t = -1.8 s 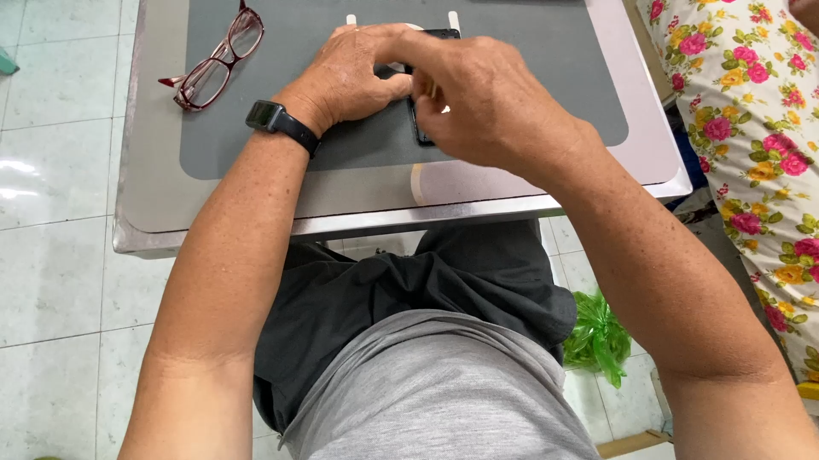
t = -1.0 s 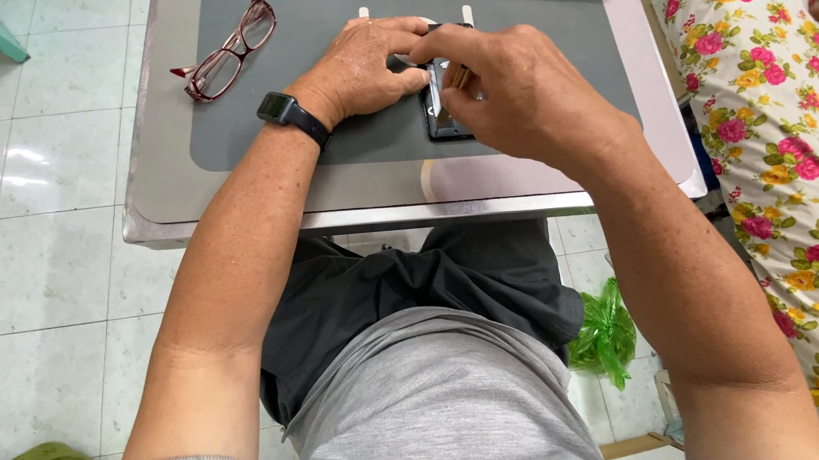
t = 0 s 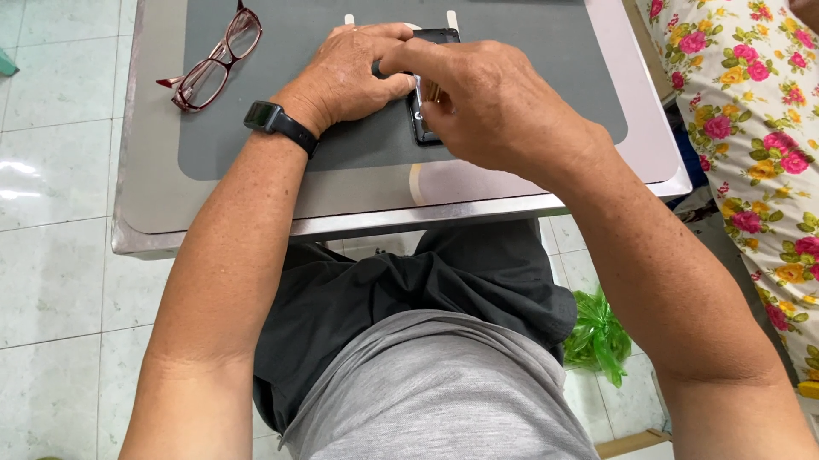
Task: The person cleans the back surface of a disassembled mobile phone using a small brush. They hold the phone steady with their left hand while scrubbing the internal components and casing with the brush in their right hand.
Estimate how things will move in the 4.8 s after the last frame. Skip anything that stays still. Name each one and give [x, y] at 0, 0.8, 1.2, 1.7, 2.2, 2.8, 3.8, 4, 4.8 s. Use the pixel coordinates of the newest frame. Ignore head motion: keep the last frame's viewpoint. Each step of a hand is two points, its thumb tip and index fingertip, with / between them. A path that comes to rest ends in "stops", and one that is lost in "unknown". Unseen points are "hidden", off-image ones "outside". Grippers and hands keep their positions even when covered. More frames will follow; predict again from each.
left hand: [404, 79]/[412, 80] [409, 78]/[423, 75] [404, 79]/[404, 80] [402, 82]/[416, 74] [408, 84]/[418, 79] [407, 74]/[418, 77] [403, 79]/[405, 88] [405, 80]/[417, 84] [404, 80]/[433, 55]
right hand: [441, 93]/[389, 69] [434, 91]/[378, 61] [428, 95]/[383, 65] [437, 91]/[384, 61] [427, 105]/[376, 84] [424, 89]/[381, 72] [442, 107]/[373, 75] [435, 95]/[365, 55] [433, 95]/[373, 57]

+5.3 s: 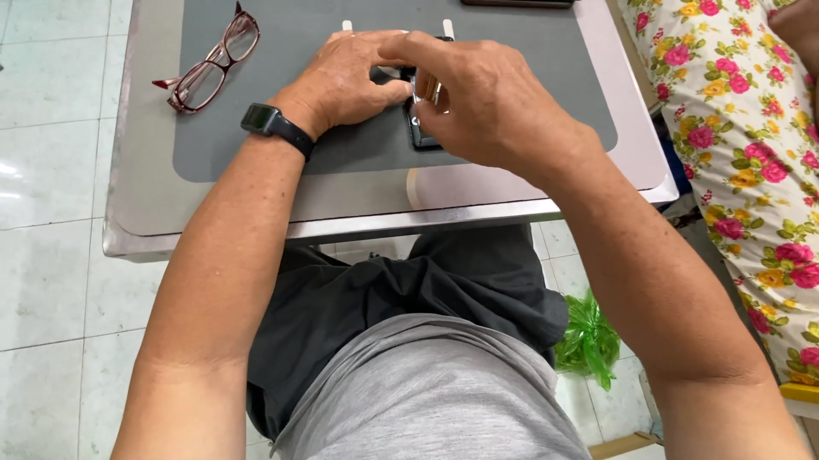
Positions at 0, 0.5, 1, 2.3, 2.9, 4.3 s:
left hand: [397, 86]/[423, 60] [403, 85]/[423, 68] [403, 83]/[403, 94] [402, 85]/[426, 71] [409, 81]/[417, 86] [406, 84]/[417, 71]
right hand: [432, 100]/[386, 61] [441, 90]/[390, 54] [436, 107]/[359, 69] [440, 90]/[388, 46] [438, 81]/[418, 87] [424, 99]/[389, 55]

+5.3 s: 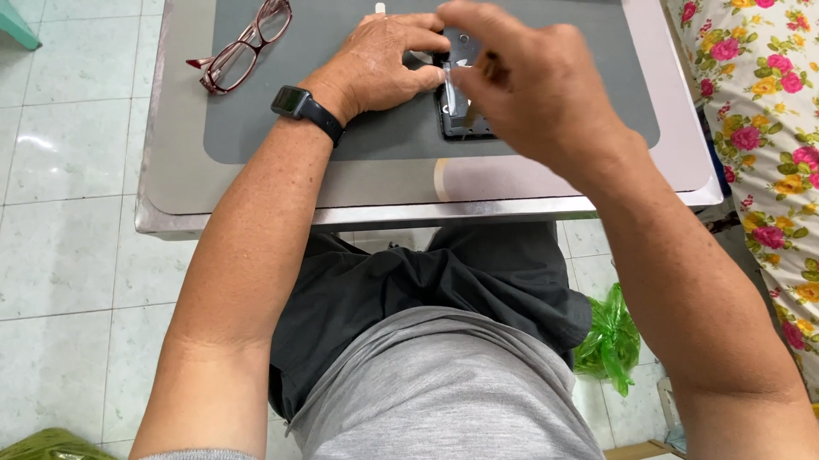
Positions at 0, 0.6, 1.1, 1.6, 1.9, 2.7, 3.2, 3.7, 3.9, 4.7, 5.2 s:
black phone with back cover removed: [468, 80] [471, 81] [471, 80] [461, 87] [434, 90] [418, 42] [424, 23] [433, 22] stops
small brass-colored brush tool: [488, 77] [499, 83] [498, 87] hidden hidden hidden hidden hidden [467, 14] [451, 32] hidden
left hand: [440, 74]/[450, 54] [439, 73]/[450, 51] [439, 74]/[449, 55] [440, 83]/[445, 61] [469, 139]/[482, 135] [429, 28]/[442, 14] [408, 27]/[414, 5] [420, 33]/[426, 8] [423, 41]/[429, 8] stops
right hand: [458, 74]/[444, 18] [478, 69]/[470, 31] [485, 68]/[481, 56] [474, 89]/[425, 87] [448, 142]/[416, 142] [421, 50]/[435, 38] [434, 5]/[403, 2] [432, 9]/[409, 8] [464, 23]/outside [462, 24]/[437, 6] [458, 19]/[414, 13]

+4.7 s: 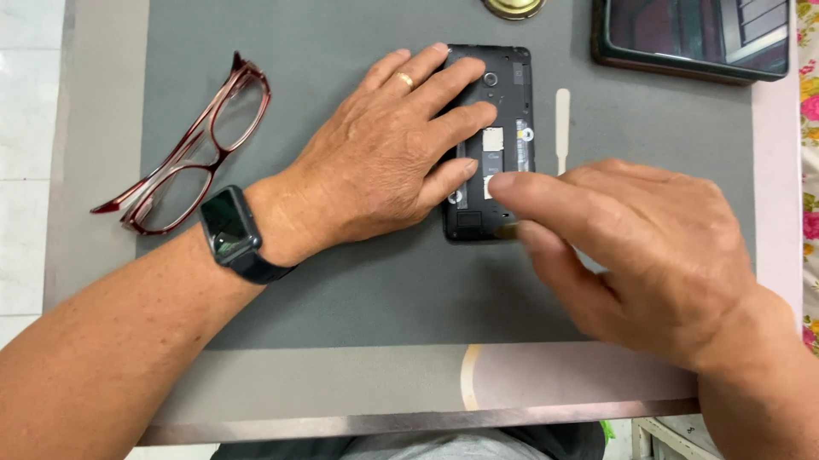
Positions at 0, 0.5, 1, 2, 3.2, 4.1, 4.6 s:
left hand: [470, 161]/[482, 119] [465, 165]/[484, 117] [466, 167]/[484, 118] [471, 170]/[485, 116] [485, 193]/[491, 79] stops
right hand: [541, 210]/[507, 186] [544, 245]/[474, 241] [531, 223]/[504, 205] [559, 228]/[498, 219] [531, 202]/[495, 193] [514, 215]/[500, 222] [516, 214]/[506, 200]

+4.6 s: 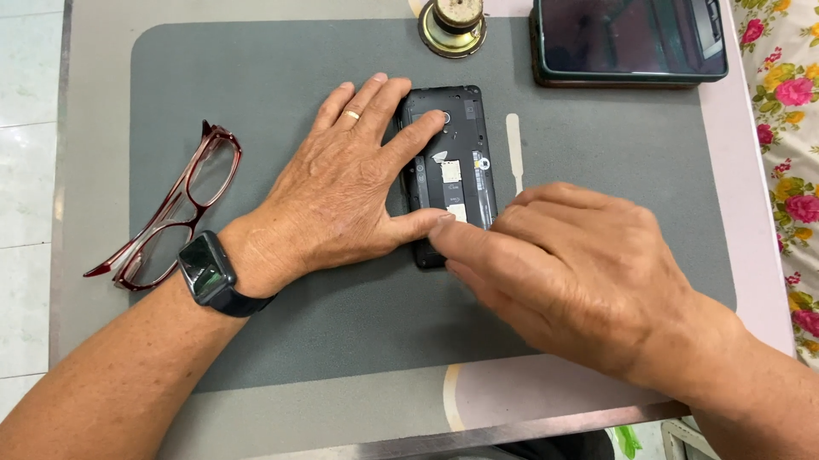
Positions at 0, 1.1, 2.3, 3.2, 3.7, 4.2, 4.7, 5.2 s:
right hand: [455, 239]/[441, 228] [426, 247]/[417, 229] [472, 258]/[454, 241] [489, 257]/[427, 257] [460, 253]/[414, 266] [467, 240]/[424, 248] [467, 277]/[415, 292] [454, 262]/[433, 249]

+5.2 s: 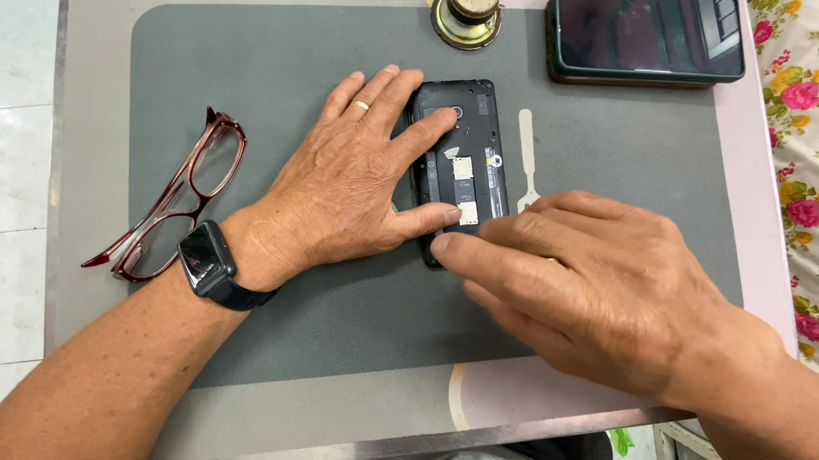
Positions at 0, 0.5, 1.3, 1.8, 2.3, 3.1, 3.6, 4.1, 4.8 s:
right hand: [467, 259]/[448, 246] [515, 255]/[444, 253] [488, 239]/[456, 226] [499, 264]/[439, 276] [477, 241]/[456, 238] [490, 238]/[473, 220] [492, 229]/[476, 225] [509, 252]/[456, 249] [519, 258]/[459, 231]

